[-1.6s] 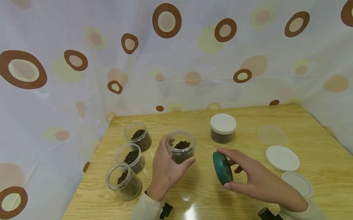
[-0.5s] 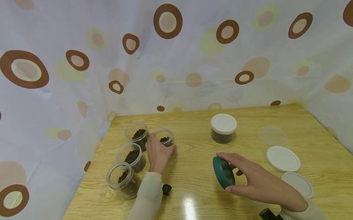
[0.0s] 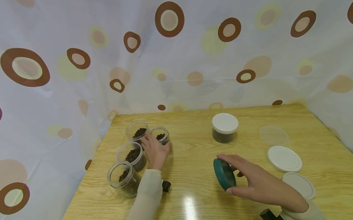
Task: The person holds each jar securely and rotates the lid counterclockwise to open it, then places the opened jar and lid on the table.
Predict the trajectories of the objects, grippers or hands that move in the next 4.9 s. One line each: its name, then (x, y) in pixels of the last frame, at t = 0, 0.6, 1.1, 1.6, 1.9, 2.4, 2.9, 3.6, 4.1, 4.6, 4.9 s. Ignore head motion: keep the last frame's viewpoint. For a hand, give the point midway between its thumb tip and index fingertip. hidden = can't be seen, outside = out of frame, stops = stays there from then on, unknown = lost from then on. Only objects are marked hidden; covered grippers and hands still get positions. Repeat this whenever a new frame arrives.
dark green lid: (224, 175) (227, 174) (235, 162) (246, 149) (248, 147) (250, 147) (255, 147) stops
left hand: (164, 135) (166, 135) (191, 145) (195, 157) (192, 160) (191, 162) (192, 149) (201, 125) (225, 123) (232, 126) (231, 127)
right hand: (222, 169) (225, 169) (232, 158) (244, 146) (247, 144) (249, 145) (245, 143) (235, 151) (233, 155) (236, 157) (237, 158)

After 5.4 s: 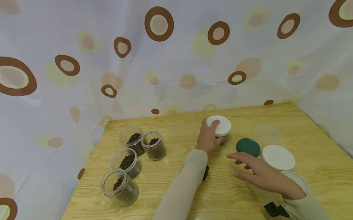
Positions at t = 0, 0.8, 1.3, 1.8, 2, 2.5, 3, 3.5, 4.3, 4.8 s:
wide plastic jar of coffee beans: (220, 137) (216, 142) (214, 147) (209, 162) (207, 167) (200, 170) (199, 172) (199, 174) (198, 177) (196, 174)
white ribbed screw lid: (219, 125) (218, 131) (219, 135) (215, 151) (215, 156) (210, 159) (209, 164) (211, 167) (210, 171) (207, 168)
left hand: (225, 128) (219, 130) (219, 134) (215, 149) (215, 153) (209, 156) (207, 163) (206, 167) (207, 170) (204, 167)
right hand: (233, 161) (235, 155) (237, 145) (219, 151) (214, 155) (208, 157) (208, 157) (208, 157) (205, 167) (208, 160)

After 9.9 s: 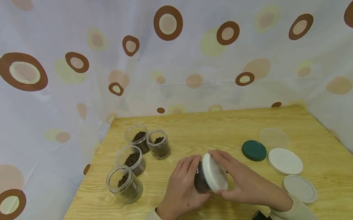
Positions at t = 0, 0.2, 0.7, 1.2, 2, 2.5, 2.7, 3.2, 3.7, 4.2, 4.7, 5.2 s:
right hand: (215, 167) (213, 167) (222, 155) (218, 161) (217, 169) (221, 156) (220, 156) (213, 160) (213, 168) (214, 164) (221, 156) (218, 160)

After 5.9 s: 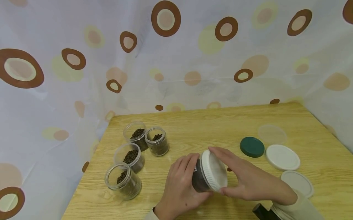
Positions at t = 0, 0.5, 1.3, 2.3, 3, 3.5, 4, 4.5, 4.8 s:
white ribbed screw lid: (214, 170) (214, 169) (215, 170) (211, 169) (213, 170) (212, 171) (217, 169) (220, 167) (220, 166)
left hand: (210, 170) (210, 169) (210, 169) (208, 169) (209, 169) (208, 169) (202, 164) (203, 164) (206, 166)
right hand: (215, 164) (218, 155) (214, 158) (214, 163) (211, 159) (210, 167) (215, 164) (219, 163) (219, 162)

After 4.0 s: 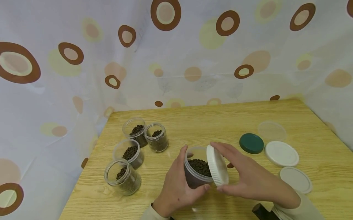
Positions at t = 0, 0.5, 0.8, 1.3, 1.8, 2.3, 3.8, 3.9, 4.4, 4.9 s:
wide plastic jar of coffee beans: (199, 168) (200, 167) (201, 166) (192, 164) (173, 162) (165, 161) (156, 160) stops
white ribbed screw lid: (217, 166) (219, 164) (220, 163) (221, 164) (225, 167) (227, 169) (233, 179) (234, 178) (246, 170) (252, 167)
left hand: (202, 161) (203, 161) (206, 163) (195, 162) (177, 159) (169, 157) (172, 163) (176, 164) (185, 167) (189, 169)
right hand: (215, 161) (219, 160) (219, 159) (221, 160) (225, 162) (225, 164) (229, 172) (230, 172) (241, 167) (248, 165)

